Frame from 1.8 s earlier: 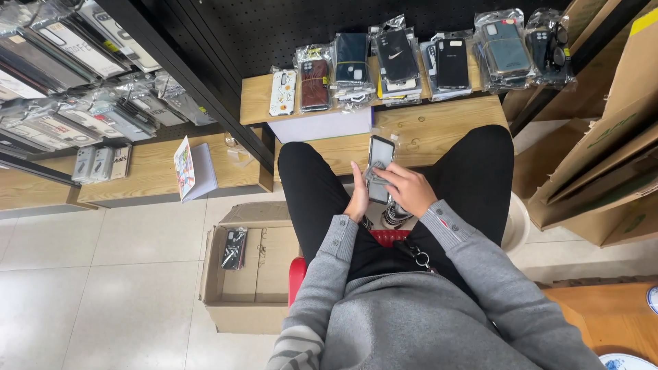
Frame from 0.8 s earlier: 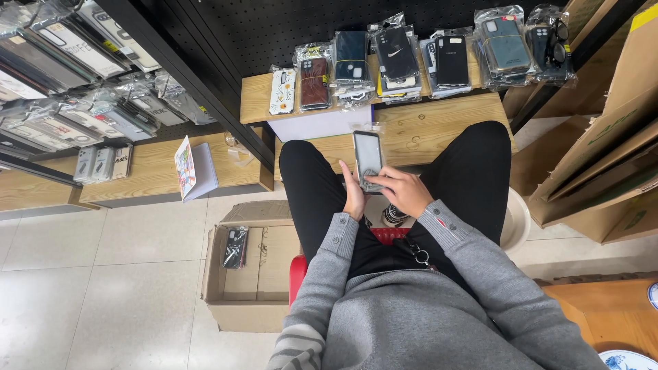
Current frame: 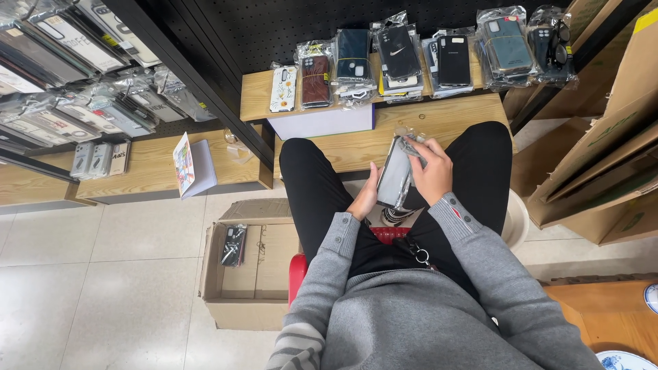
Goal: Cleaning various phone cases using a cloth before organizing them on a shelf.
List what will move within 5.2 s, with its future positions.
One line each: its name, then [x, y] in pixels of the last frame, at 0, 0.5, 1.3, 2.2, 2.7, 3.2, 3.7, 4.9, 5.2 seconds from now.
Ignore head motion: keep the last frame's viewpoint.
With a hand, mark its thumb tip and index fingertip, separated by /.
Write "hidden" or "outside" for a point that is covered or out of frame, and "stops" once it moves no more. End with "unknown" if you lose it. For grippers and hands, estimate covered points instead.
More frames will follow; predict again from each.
white phone case with blue flowers in clear wrapper: [397, 172] [381, 161] [390, 167] [394, 169] [396, 173] [389, 164] [372, 158] [375, 157] [390, 165]
small gray cleaning cloth: [410, 146] [397, 157] [410, 147] [396, 158] [406, 150] [408, 150] [390, 163] [379, 166] [391, 149]
left hand: [375, 161]/[396, 161] [354, 154]/[380, 147] [362, 157]/[388, 156] [371, 157]/[393, 156] [378, 160]/[397, 161] [362, 159]/[389, 154] [344, 163]/[367, 148] [345, 160]/[369, 150] [361, 156]/[390, 151]
right hand: [410, 153]/[407, 141] [398, 163]/[391, 154] [410, 153]/[406, 141] [397, 162]/[390, 152] [404, 154]/[400, 142] [404, 154]/[401, 143] [390, 171]/[385, 162] [386, 175]/[368, 164] [397, 162]/[385, 145]

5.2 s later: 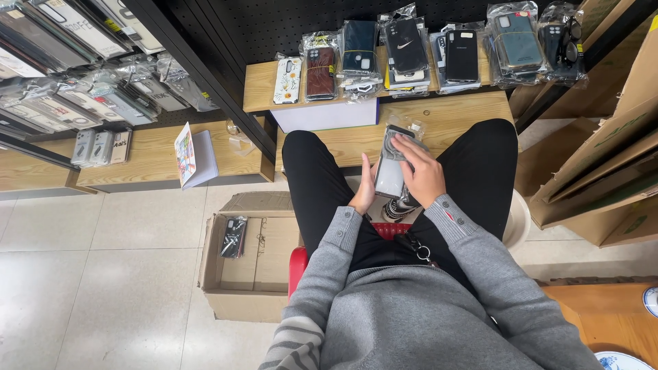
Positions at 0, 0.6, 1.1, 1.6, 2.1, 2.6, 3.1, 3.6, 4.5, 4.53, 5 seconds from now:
white phone case with blue flowers in clear wrapper: [394, 161] [377, 154] [393, 160] [386, 157] [400, 169] [388, 157] [397, 164] [394, 159] [397, 164] [395, 163] [373, 153]
small gray cleaning cloth: [396, 145] [380, 167] [391, 154] [380, 164] [402, 145] [380, 165] [399, 147] [396, 150] [397, 149] [392, 154] [376, 172]
left hand: [365, 152]/[394, 148] [350, 153]/[376, 150] [364, 150]/[390, 147] [356, 152]/[384, 151] [375, 153]/[402, 153] [360, 152]/[385, 153] [372, 151]/[395, 151] [367, 147]/[391, 146] [370, 152]/[396, 151] [367, 152]/[393, 149] [343, 153]/[368, 147]
right hand: [402, 159]/[390, 141] [387, 175]/[369, 164] [404, 160]/[390, 147] [391, 171]/[377, 163] [411, 155]/[398, 141] [393, 172]/[378, 163] [406, 158]/[394, 145] [405, 162]/[392, 149] [407, 161]/[391, 147] [404, 163]/[388, 149] [391, 178]/[376, 172]

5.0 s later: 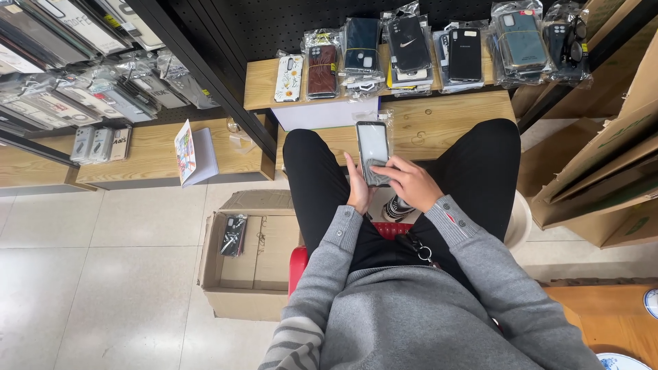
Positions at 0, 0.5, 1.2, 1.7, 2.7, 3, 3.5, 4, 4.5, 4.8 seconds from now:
white phone case with blue flowers in clear wrapper: [374, 153] [392, 159] [404, 170] [386, 156] [379, 153] [384, 155] [394, 161] [398, 162] [388, 155] [384, 153]
small gray cleaning cloth: [377, 172] [400, 146] [410, 139] [400, 148] [396, 152] [385, 163] [396, 153] [403, 146] [406, 144] [414, 145]
left hand: [344, 153]/[370, 147] [369, 149]/[383, 148] [383, 152]/[402, 152] [356, 151]/[379, 145] [349, 149]/[376, 143] [354, 152]/[380, 147] [363, 151]/[394, 153] [372, 152]/[398, 155] [379, 152]/[386, 145] [389, 156]/[384, 146]
right hand: [392, 178]/[377, 172] [411, 158]/[397, 143] [418, 149]/[407, 135] [411, 159]/[396, 145] [407, 163]/[392, 151] [399, 171]/[381, 163] [408, 163]/[391, 152] [415, 157]/[398, 143] [415, 152]/[404, 138] [419, 149]/[410, 134]

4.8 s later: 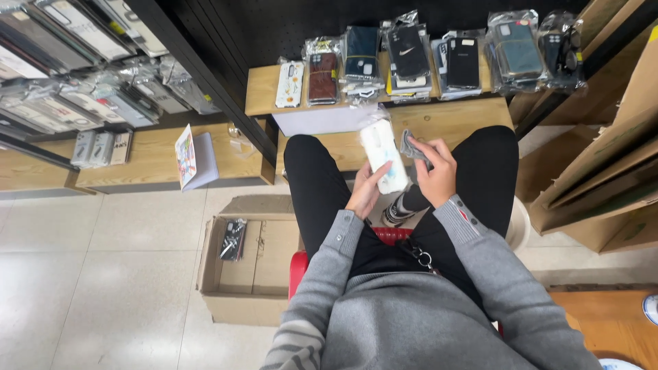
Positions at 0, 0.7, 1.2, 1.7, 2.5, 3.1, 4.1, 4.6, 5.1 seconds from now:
white phone case with blue flowers in clear wrapper: [383, 155] [384, 159] [381, 161] [369, 157] [375, 161] [393, 172] [363, 162] [367, 159] [379, 163]
small gray cleaning cloth: [412, 147] [397, 151] [392, 154] [378, 172] [382, 165] [398, 149] [370, 182] [383, 165] [393, 153]
left hand: [388, 158]/[383, 148] [389, 155]/[379, 146] [372, 151]/[382, 151] [351, 147]/[372, 143] [352, 145]/[359, 143] [382, 147]/[404, 161] [338, 154]/[365, 149] [358, 147]/[367, 148] [368, 146]/[367, 151]
right hand: [418, 151]/[409, 137] [410, 160]/[394, 146] [404, 164]/[389, 153] [392, 178]/[377, 175] [399, 170]/[378, 165] [409, 160]/[396, 145] [385, 187]/[369, 183] [400, 171]/[381, 167] [405, 163]/[388, 150]

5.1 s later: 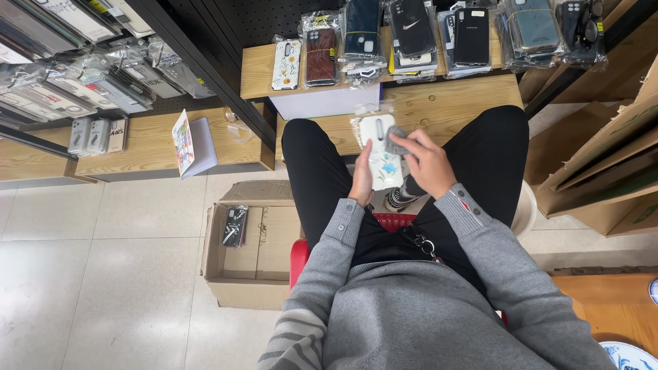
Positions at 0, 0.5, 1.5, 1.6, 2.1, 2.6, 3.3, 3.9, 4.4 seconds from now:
white phone case with blue flowers in clear wrapper: [381, 152] [391, 156] [393, 158] [387, 155] [369, 146] [389, 157] [355, 145] [361, 145] [398, 159]
small gray cleaning cloth: [397, 141] [404, 135] [402, 137] [393, 143] [387, 152] [411, 135] [378, 163] [379, 160] [413, 129]
left hand: [371, 135]/[370, 139] [392, 144]/[390, 148] [390, 142]/[391, 142] [392, 139]/[392, 141] [354, 135]/[369, 133] [383, 138]/[387, 147] [338, 141]/[355, 134] [343, 138]/[364, 130] [393, 140]/[392, 142]
right hand: [409, 152]/[392, 138] [417, 146]/[402, 130] [414, 150]/[398, 134] [409, 155]/[389, 140] [402, 159]/[384, 150] [416, 140]/[403, 127] [393, 171]/[376, 163] [397, 167]/[378, 160] [423, 142]/[410, 126]

